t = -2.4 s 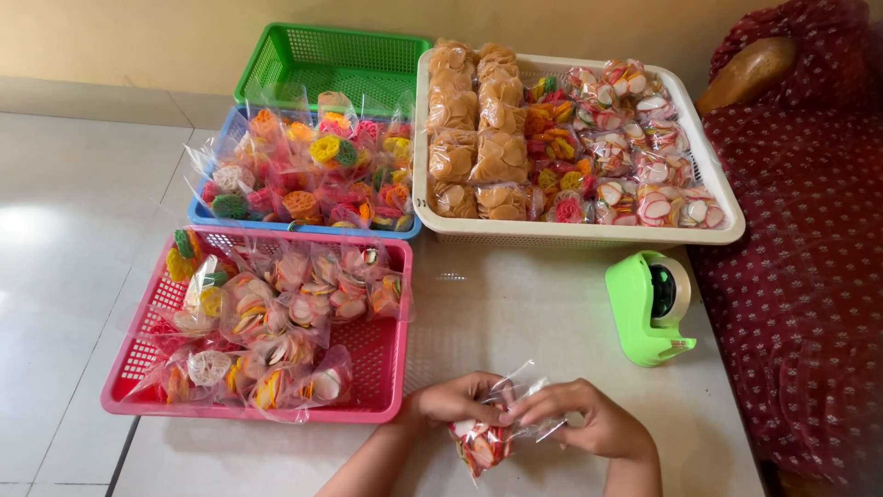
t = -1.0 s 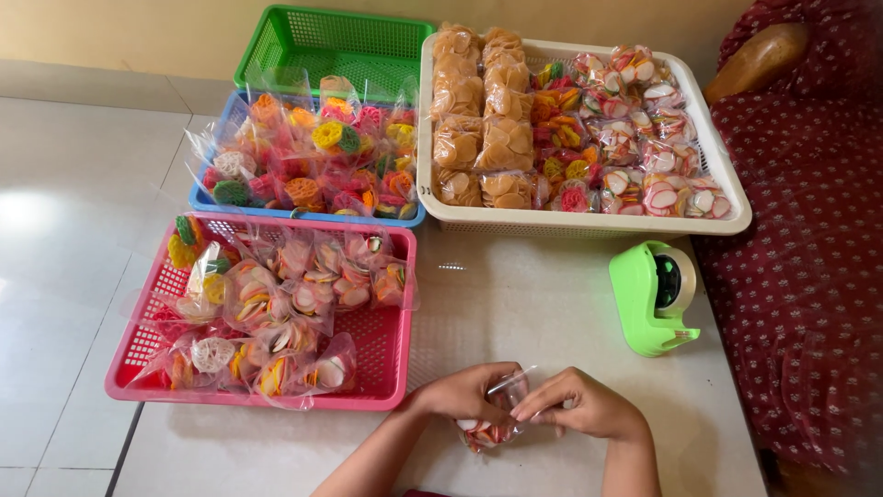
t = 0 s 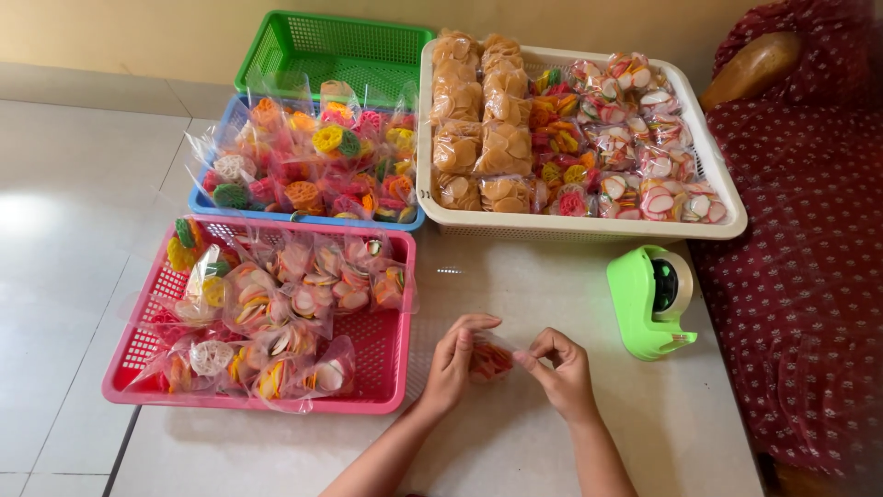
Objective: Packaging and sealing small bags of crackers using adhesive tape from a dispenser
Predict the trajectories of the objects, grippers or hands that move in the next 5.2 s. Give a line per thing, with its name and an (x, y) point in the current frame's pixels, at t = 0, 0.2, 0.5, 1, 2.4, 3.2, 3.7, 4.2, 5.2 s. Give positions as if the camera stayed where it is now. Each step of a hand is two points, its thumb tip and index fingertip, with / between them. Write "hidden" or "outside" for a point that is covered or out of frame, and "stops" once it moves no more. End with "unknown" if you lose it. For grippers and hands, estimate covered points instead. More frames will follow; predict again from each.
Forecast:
small clear bag of red and white crackers: (490, 360) (486, 359) (492, 360) (482, 369) (477, 380) (475, 376) (479, 371) (480, 365) (477, 361)
left hand: (465, 330)/(497, 325) (459, 327)/(492, 321) (500, 350)/(498, 332) (475, 328)/(478, 332) (482, 337)/(473, 339) (472, 330)/(463, 334) (490, 344)/(478, 331) stops
right hand: (517, 353)/(538, 364) (510, 352)/(515, 341) (506, 351)/(509, 359) (498, 352)/(503, 353) (495, 360)/(491, 365) (494, 359)/(502, 362) (494, 358)/(495, 366) (499, 356)/(499, 344) (491, 367)/(489, 362)

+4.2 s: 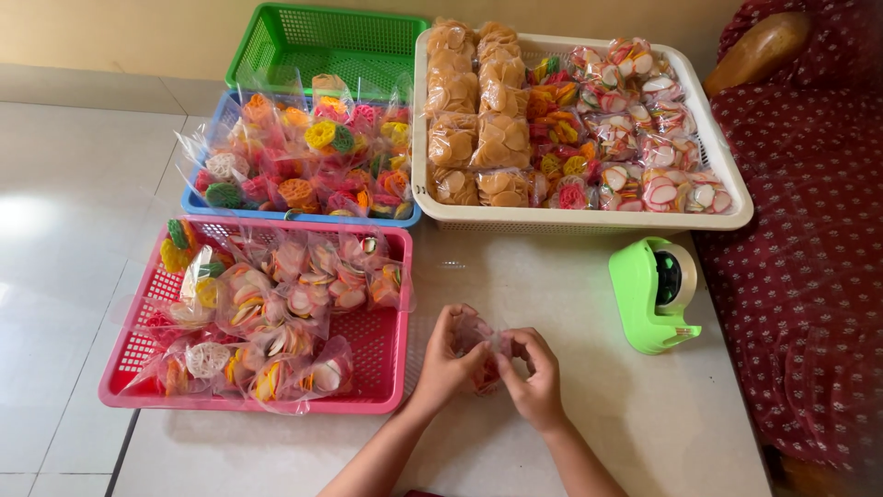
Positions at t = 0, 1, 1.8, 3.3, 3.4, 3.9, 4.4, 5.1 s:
small clear bag of red and white crackers: (480, 362) (477, 357) (490, 363) (494, 400) (494, 400) (496, 372) stops
left hand: (487, 342)/(476, 320) (491, 339)/(477, 324) (511, 357)/(499, 351) (507, 393)/(513, 394) (508, 393)/(514, 395) (500, 363)/(506, 366) (503, 367)/(510, 366) (502, 364)/(510, 340)
right hand: (499, 352)/(499, 340) (490, 364)/(488, 359) (507, 352)/(513, 360) (536, 381)/(527, 388) (534, 376)/(524, 386) (507, 347)/(499, 344) (521, 345)/(522, 327) (515, 344)/(513, 333)

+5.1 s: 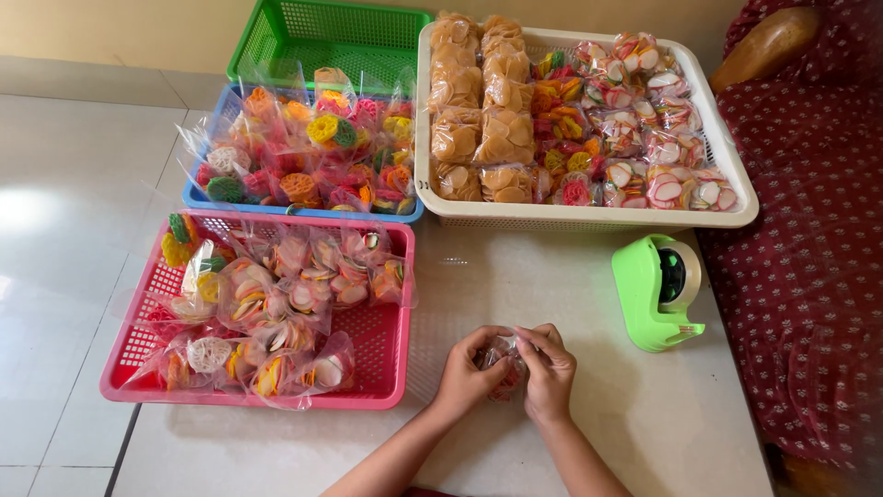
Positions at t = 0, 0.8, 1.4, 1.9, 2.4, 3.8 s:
left hand: (505, 361)/(514, 337) (503, 353)/(499, 331) (502, 355)/(505, 330) (497, 344)/(505, 342) (510, 355)/(510, 326) (513, 360)/(509, 335)
right hand: (518, 341)/(517, 330) (514, 345)/(503, 341) (509, 344)/(512, 322) (514, 346)/(512, 343) (516, 342)/(515, 339) (522, 361)/(509, 355)

